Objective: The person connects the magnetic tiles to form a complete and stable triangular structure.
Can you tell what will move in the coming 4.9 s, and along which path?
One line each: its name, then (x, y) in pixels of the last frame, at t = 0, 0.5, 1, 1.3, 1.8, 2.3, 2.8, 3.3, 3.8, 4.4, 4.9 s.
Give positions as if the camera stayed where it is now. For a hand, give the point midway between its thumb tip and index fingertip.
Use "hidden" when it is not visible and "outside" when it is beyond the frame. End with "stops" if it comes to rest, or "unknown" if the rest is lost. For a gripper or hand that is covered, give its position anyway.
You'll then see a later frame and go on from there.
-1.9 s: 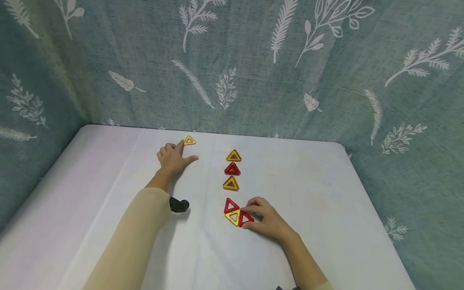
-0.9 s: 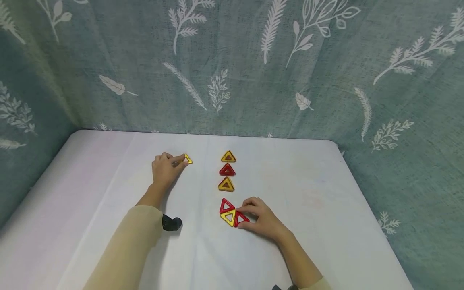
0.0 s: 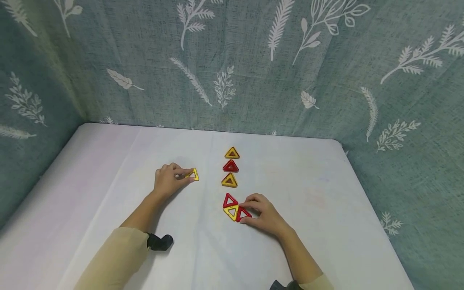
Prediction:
yellow triangular magnetic tile: (193, 175) (200, 194) (212, 208) (219, 215) (224, 216) (223, 226) stops
left hand: (187, 174) (195, 194) (207, 208) (214, 214) (217, 217) (216, 206) (217, 206) (215, 205) (215, 207) (216, 210) (216, 211)

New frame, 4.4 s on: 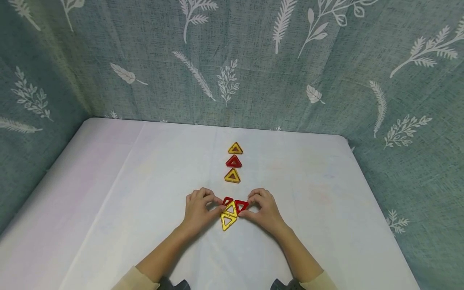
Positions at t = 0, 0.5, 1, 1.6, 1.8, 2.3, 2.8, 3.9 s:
yellow triangular magnetic tile: (227, 222) (227, 221) (227, 222) (238, 224) (239, 222) (240, 216) (239, 212) hidden
right hand: (238, 211) (233, 211) (230, 210) (229, 210) (230, 217) (236, 216) (238, 212) (227, 210)

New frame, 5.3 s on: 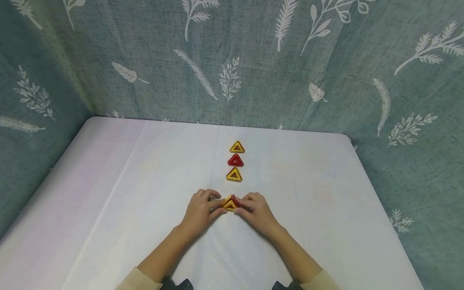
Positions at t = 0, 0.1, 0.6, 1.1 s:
yellow triangular magnetic tile: (230, 205) (229, 203) (230, 195) (231, 191)
left hand: (220, 205) (220, 204) (220, 195) (221, 191)
right hand: (229, 205) (229, 204) (228, 196) (229, 190)

